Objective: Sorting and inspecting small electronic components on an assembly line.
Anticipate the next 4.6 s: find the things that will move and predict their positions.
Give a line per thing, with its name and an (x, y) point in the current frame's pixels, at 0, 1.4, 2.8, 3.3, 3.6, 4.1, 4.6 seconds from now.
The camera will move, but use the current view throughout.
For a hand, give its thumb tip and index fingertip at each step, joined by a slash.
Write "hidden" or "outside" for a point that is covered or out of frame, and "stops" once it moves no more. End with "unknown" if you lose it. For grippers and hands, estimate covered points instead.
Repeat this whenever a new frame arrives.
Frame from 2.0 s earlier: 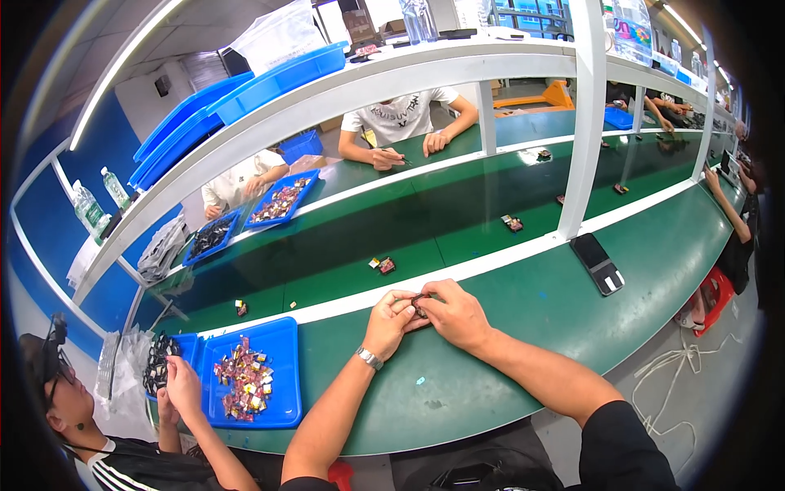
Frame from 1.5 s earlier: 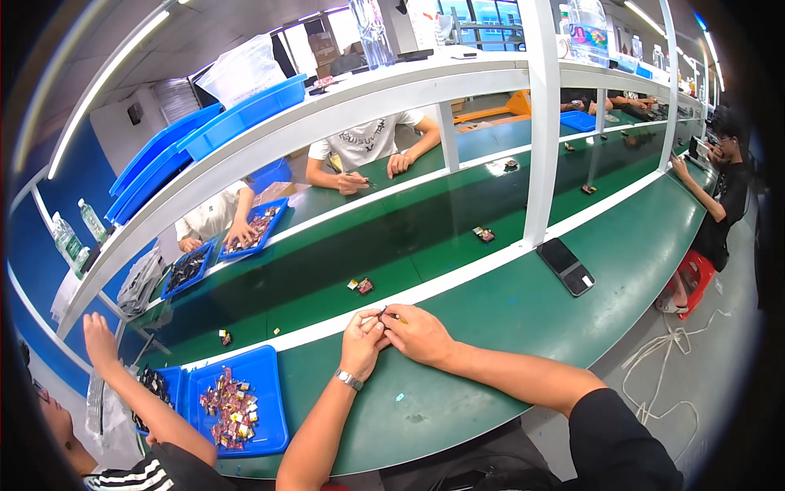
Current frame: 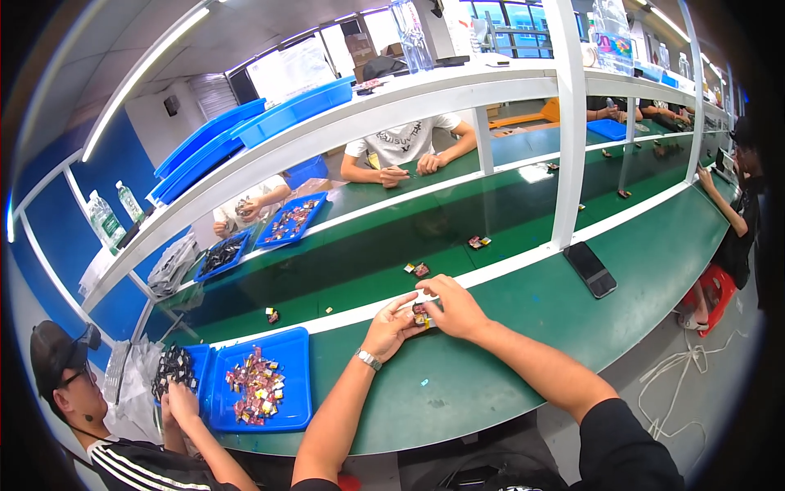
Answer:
small black and pink circuit module: (422, 317) (428, 311) (439, 295) (440, 290) (429, 288) (414, 291) (416, 292)
right hand: (427, 306)/(422, 288) (432, 325)/(430, 324) (423, 323)/(416, 316) (421, 319)/(417, 316) (424, 319)/(422, 311) stops

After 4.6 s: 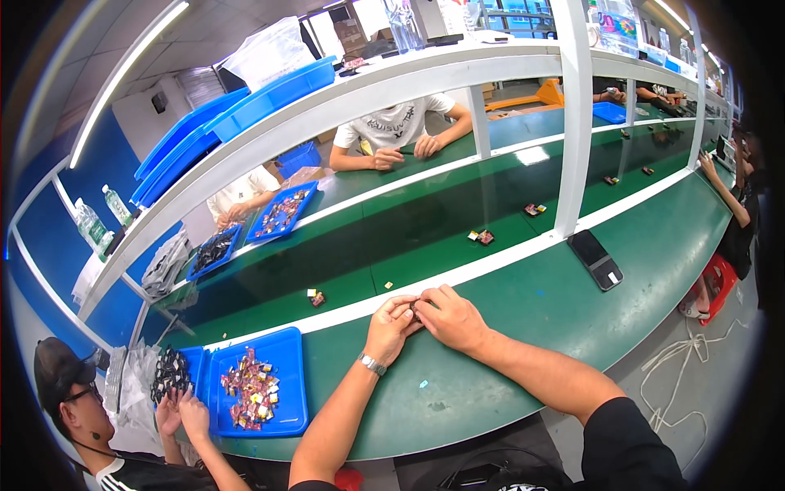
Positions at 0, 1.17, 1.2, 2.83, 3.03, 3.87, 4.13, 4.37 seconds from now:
small black and pink circuit module: (413, 307) (414, 260) (501, 224) stops
small black and pink circuit module: (483, 237) (483, 237) (483, 237) (404, 313) (411, 311) (417, 312) (427, 305) (431, 301)
right hand: (424, 315)/(426, 309) (422, 269)/(420, 256) (432, 264)/(431, 249) (428, 314)/(419, 305) (426, 314)/(424, 307) stops

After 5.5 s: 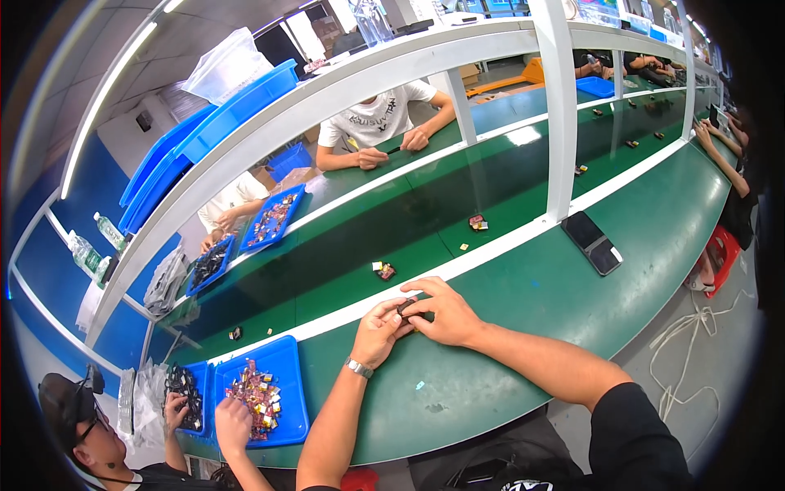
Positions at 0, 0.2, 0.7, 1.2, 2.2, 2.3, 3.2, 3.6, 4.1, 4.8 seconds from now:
small black and pink circuit module: (406, 308) (409, 309) (397, 304) (384, 309) (382, 309) (373, 309) (441, 245) stops
small black and pink circuit module: (384, 270) (384, 270) (384, 270) (384, 270) (384, 270) (384, 270) (416, 255) (371, 354) (364, 338) (367, 337)
left hand: (400, 315)/(403, 300) (400, 316)/(405, 300) (400, 308)/(404, 293) (400, 308)/(404, 295) (398, 306)/(401, 292) (395, 304)/(393, 287) (395, 304)/(399, 301) (387, 310)/(406, 314) (395, 316)/(402, 304) (396, 315)/(402, 303)
right hand: (416, 318)/(408, 310) (415, 319)/(409, 310) (411, 310)/(407, 306) (417, 314)/(414, 307) (410, 313)/(406, 302) (403, 313)/(399, 299) (434, 259)/(445, 233) (415, 331)/(397, 294) (410, 319)/(402, 310) (413, 320)/(412, 318)

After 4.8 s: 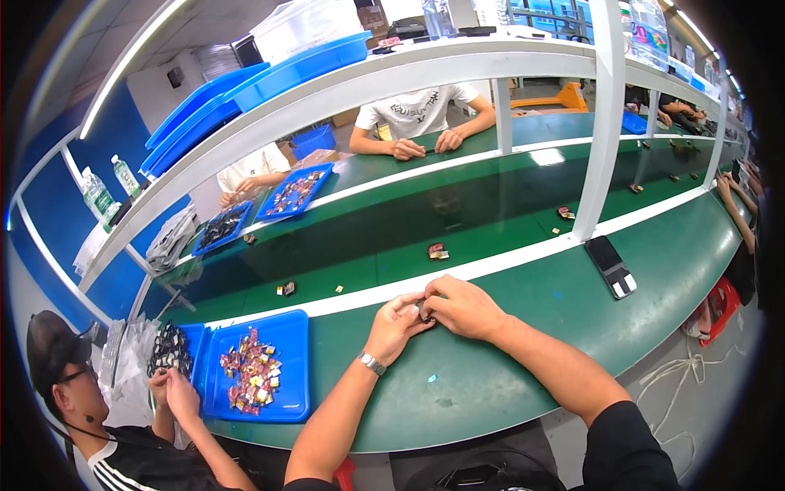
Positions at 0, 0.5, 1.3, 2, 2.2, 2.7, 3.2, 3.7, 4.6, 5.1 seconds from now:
small black and pink circuit module: (426, 313) (425, 312) (425, 313) (428, 305) (426, 307) (423, 305) (417, 306) (421, 309) (424, 313) (437, 250)
left hand: (416, 306)/(422, 295) (419, 310)/(423, 296) (418, 312)/(424, 299) (414, 313)/(418, 300) (409, 313)/(413, 299) (409, 312)/(412, 297) (411, 308)/(416, 293) (416, 308)/(420, 294) (419, 315)/(421, 298) (383, 298)/(386, 295)
right hand: (434, 313)/(434, 310) (433, 318)/(434, 314) (431, 317)/(429, 314) (422, 319)/(418, 312) (422, 319)/(417, 314) (423, 317)/(417, 308) (427, 314)/(425, 306) (428, 311)/(429, 305) (427, 306)/(426, 296) (441, 243)/(446, 236)

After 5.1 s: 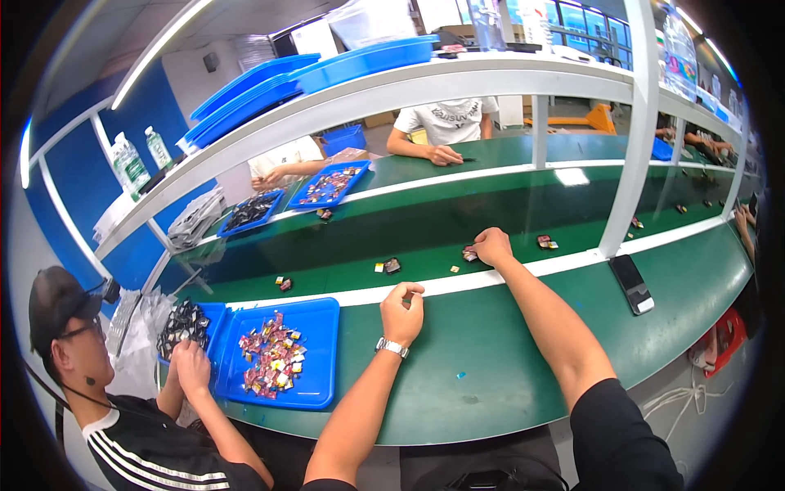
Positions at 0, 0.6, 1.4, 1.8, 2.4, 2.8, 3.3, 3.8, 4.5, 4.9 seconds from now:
small black and pink circuit module: (470, 254) (586, 230) stops
small black and pink circuit module: (390, 265) (397, 270) (478, 307) (472, 305) (471, 306) (469, 304) (465, 303) (467, 298) (461, 297) (461, 304)
left hand: (416, 293)/(420, 291) (389, 285)/(386, 282) (452, 308)/(456, 294) (455, 315)/(459, 296) unknown
right hand: (474, 248)/(480, 241) (401, 276)/(408, 250) (472, 314)/(473, 306) (465, 313)/(464, 309) (465, 317)/(464, 313) (464, 317)/(460, 312) (460, 316)/(454, 307) (461, 314)/(452, 309) (461, 316)/(452, 304) (463, 310)/(462, 302)

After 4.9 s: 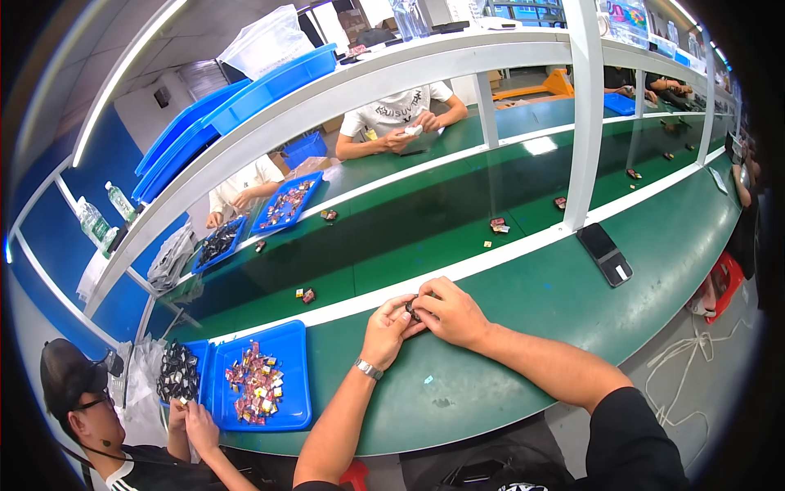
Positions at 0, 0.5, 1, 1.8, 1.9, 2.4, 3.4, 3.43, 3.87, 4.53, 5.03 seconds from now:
small black and pink circuit module: (412, 312) (412, 312) (412, 312) (417, 302) (418, 302) (436, 242) (453, 244) stops
small black and pink circuit module: (305, 295) (305, 295) (305, 295) (305, 295) (305, 295) (305, 295) (366, 357) (371, 355) (403, 324) stops
left hand: (410, 311)/(413, 296) (411, 312)/(414, 297) (411, 312)/(413, 298) (405, 313)/(406, 297) (407, 311)/(408, 295) (399, 304)/(400, 303) (403, 304)/(418, 306) (408, 307)/(424, 309) (403, 306)/(408, 295) (409, 308)/(414, 298) (416, 318)/(418, 299)
right hand: (422, 314)/(419, 306) (425, 317)/(422, 308) (423, 315)/(422, 311) (416, 321)/(415, 305) (417, 320)/(415, 304) (437, 245)/(445, 225) (427, 327)/(411, 295) (430, 327)/(413, 298) (421, 315)/(414, 305) (430, 319)/(425, 314) (427, 315)/(424, 311)

